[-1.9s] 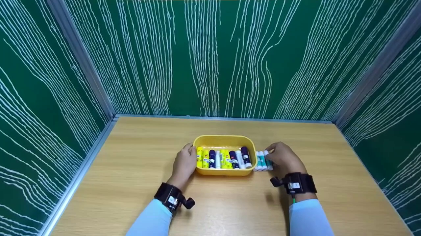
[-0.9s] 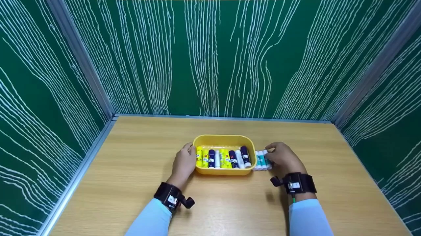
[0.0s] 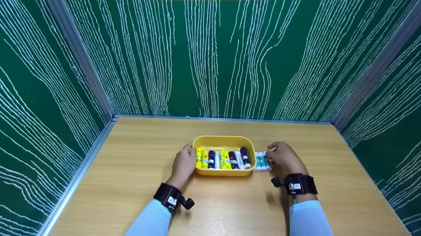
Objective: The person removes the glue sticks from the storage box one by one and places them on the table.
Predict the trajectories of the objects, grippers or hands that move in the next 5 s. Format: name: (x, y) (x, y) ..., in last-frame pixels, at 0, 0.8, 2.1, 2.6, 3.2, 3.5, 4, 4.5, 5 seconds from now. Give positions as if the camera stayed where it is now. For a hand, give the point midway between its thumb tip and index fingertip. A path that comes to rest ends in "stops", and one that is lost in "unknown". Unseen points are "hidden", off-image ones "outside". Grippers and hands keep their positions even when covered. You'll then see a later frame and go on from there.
yellow glue stick: (222, 159) (222, 159) (222, 158) (222, 158) (223, 155) (227, 150) (241, 144) (261, 142) (273, 152)
right hand: (275, 150) (247, 143) (229, 155) (229, 155) (230, 149) (235, 143) (249, 137) (269, 134) (280, 145)

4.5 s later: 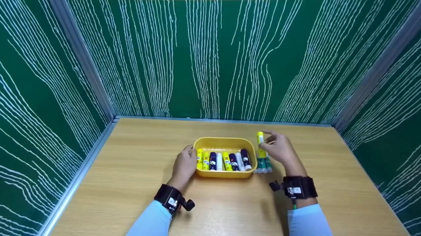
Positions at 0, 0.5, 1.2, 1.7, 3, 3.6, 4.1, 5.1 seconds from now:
yellow glue stick: (261, 144) (273, 155) (273, 162) stops
right hand: (270, 136) (281, 147) (280, 155) (279, 154) (246, 149) (240, 154) (237, 154) (237, 158)

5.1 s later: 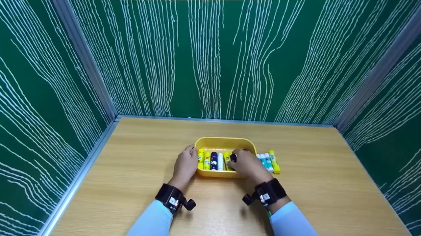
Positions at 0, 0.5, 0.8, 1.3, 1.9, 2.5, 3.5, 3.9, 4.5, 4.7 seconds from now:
dark purple glue stick: (234, 159) (233, 158) (234, 157) (233, 158) (242, 151) (264, 145) (280, 158) stops
right hand: (238, 158) (238, 154) (239, 154) (239, 155) (249, 142) (272, 136) (286, 149) (287, 152) stops

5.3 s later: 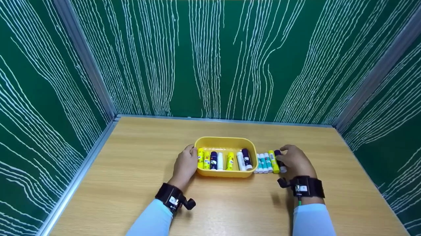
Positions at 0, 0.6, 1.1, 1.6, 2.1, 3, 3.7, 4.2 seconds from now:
yellow glue stick: (230, 161) (230, 161) (230, 161) (230, 161) (229, 160) (230, 160) (232, 157) (236, 155)
right hand: (288, 153) (281, 143) (252, 146) (240, 150) (237, 154) (236, 156) (238, 151) (241, 145)

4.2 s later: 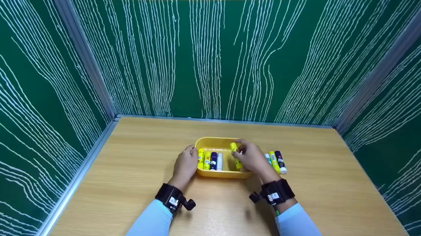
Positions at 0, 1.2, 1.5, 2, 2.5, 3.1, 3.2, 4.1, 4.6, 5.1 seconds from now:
yellow glue stick: (236, 155) (289, 150) (291, 156) (289, 162) (287, 162) (287, 162) (287, 162) (287, 155) stops
right hand: (241, 146) (294, 142) (298, 148) (296, 154) (294, 155) (295, 154) (295, 154) (288, 140) (263, 147) (263, 150)

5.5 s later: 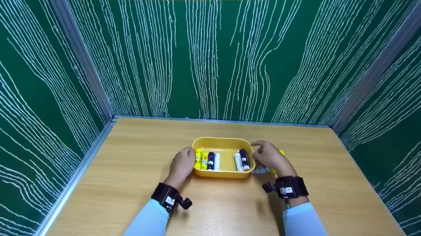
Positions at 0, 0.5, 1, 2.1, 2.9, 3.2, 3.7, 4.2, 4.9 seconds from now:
white glue stick: (238, 162) (238, 162) (238, 162) (241, 166) (240, 160) (235, 155) (214, 148) (196, 146) (181, 151)
left hand: (202, 147) (213, 142) (241, 146) (251, 160) (250, 156) (244, 147) (223, 139) (207, 136) (191, 142)

